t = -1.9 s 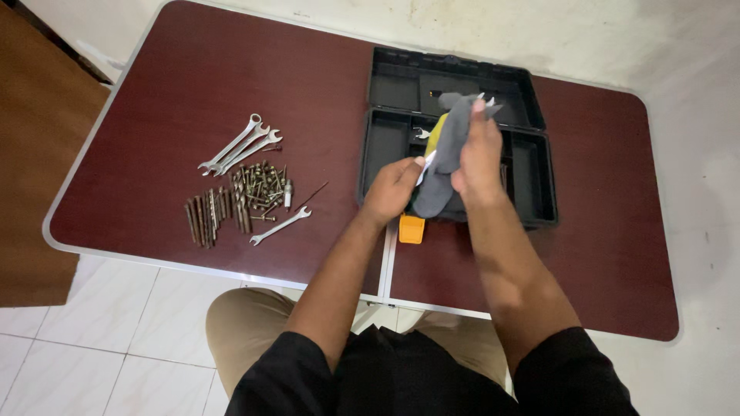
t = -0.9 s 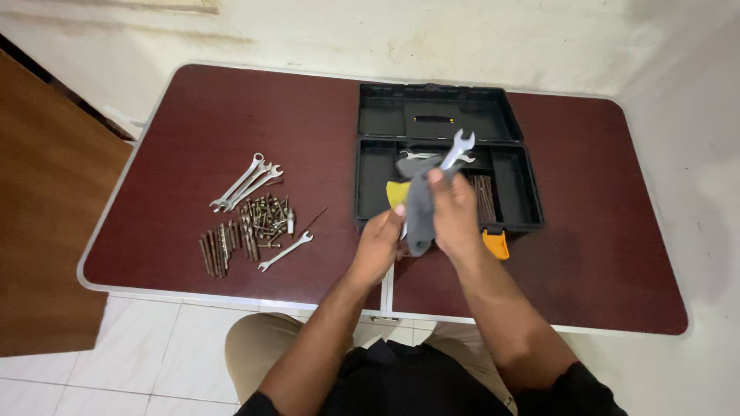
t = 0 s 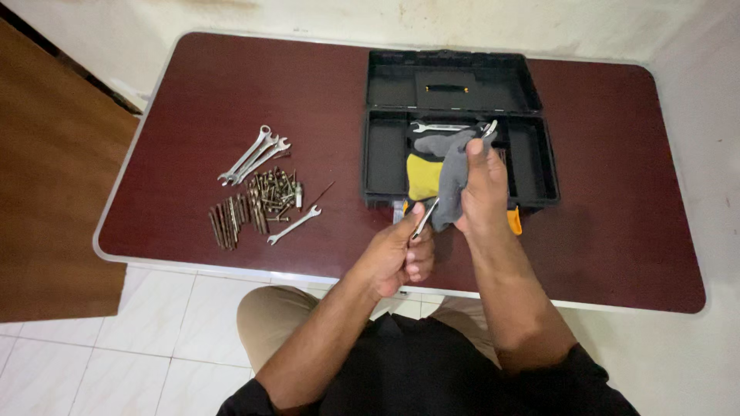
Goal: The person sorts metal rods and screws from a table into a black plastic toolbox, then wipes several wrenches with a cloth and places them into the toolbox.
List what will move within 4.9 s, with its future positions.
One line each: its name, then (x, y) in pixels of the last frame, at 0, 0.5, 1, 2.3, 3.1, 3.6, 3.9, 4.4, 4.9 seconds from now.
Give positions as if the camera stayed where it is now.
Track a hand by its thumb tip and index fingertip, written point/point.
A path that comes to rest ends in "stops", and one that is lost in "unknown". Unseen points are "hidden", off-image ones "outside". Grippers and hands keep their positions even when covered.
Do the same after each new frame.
large silver open-end wrench: (451, 185) (435, 175) (437, 176) (440, 180) (441, 186) (444, 187) (439, 183) (435, 185) (430, 182)
gray and yellow cloth: (443, 173) (422, 192) (434, 192) (422, 209) (422, 215) (441, 202) (428, 215) (416, 221) (416, 219)
left hand: (419, 204)/(412, 242) (392, 196)/(404, 232) (396, 206)/(397, 223) (412, 218)/(397, 223) (410, 217)/(399, 228) (414, 220)/(403, 225) (410, 218)/(401, 224) (399, 211)/(400, 233) (390, 204)/(396, 241)
right hand: (480, 145)/(452, 142) (433, 174)/(422, 174) (451, 174)/(440, 174) (429, 204)/(421, 193) (422, 220)/(417, 206) (455, 189)/(449, 178) (427, 205)/(425, 190) (417, 208)/(415, 199) (416, 200)/(415, 191)

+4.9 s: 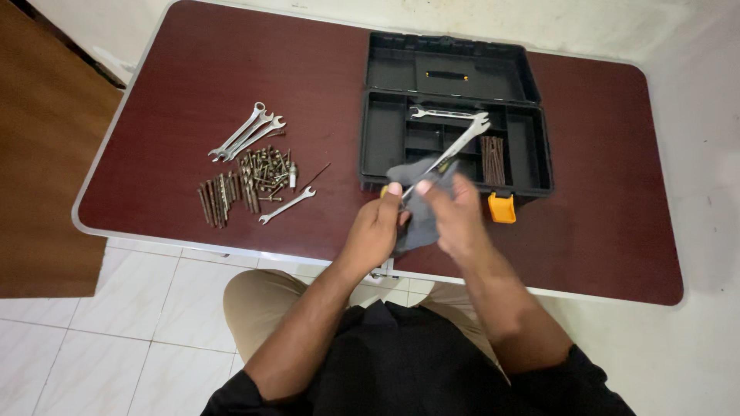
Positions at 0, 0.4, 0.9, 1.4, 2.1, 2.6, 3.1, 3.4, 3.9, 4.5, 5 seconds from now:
large silver open-end wrench: (437, 165) (432, 160) (442, 169) (436, 179) (433, 175) (432, 186) (423, 182) (419, 181) (423, 183) (413, 175) (395, 205)
gray and yellow cloth: (420, 202) (419, 194) (475, 164) (469, 165) (439, 194) (445, 180) (437, 173) (436, 184) (450, 170) (420, 185) (399, 234)
left hand: (396, 185)/(399, 223) (392, 181)/(402, 219) (397, 187)/(396, 228) (413, 204)/(415, 197) (418, 203)/(422, 198) (415, 205)/(429, 209) (406, 193)/(420, 213) (400, 188)/(413, 213) (403, 190)/(416, 213) (398, 183)/(413, 209) (389, 163)/(401, 165)
right hand: (422, 183)/(420, 174) (424, 177)/(423, 172) (498, 135)/(488, 123) (485, 141)/(481, 128) (447, 169)/(444, 162) (468, 151)/(463, 149) (447, 160)/(446, 152) (445, 156)/(445, 150) (465, 140)/(464, 136) (416, 173)/(416, 171) (398, 203)/(391, 189)

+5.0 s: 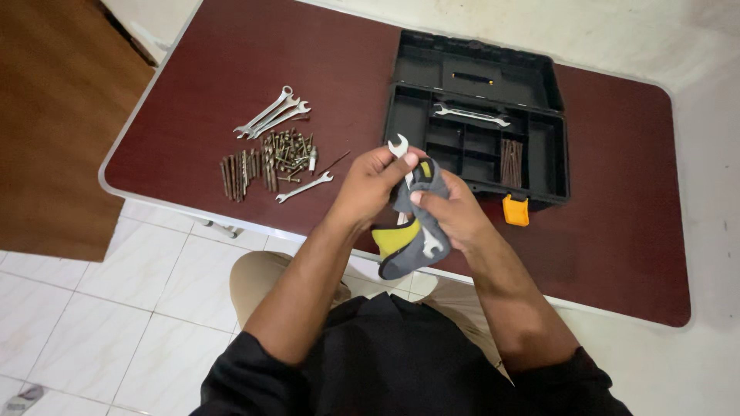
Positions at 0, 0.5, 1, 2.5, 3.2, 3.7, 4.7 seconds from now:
large silver open-end wrench: (415, 195) (385, 175) (437, 200) (460, 112) (483, 127) stops
gray and yellow cloth: (414, 226) (415, 228) (462, 196) (444, 224) (443, 241) stops
silver ring-end combination wrench: (264, 112) (264, 112) (264, 112) (264, 112) (264, 112) (264, 112) (286, 122)
left hand: (413, 156)/(423, 159) (362, 129)/(371, 123) (401, 213)/(413, 206) (432, 124)/(443, 114) (454, 130)/(462, 127) (321, 109)/(318, 101) (275, 130)/(272, 127)
right hand: (416, 196)/(409, 183) (410, 204)/(408, 194) (479, 157)/(484, 152) (430, 241)/(422, 229) (488, 155)/(491, 135) (428, 147)/(426, 130) (364, 157)/(358, 144)

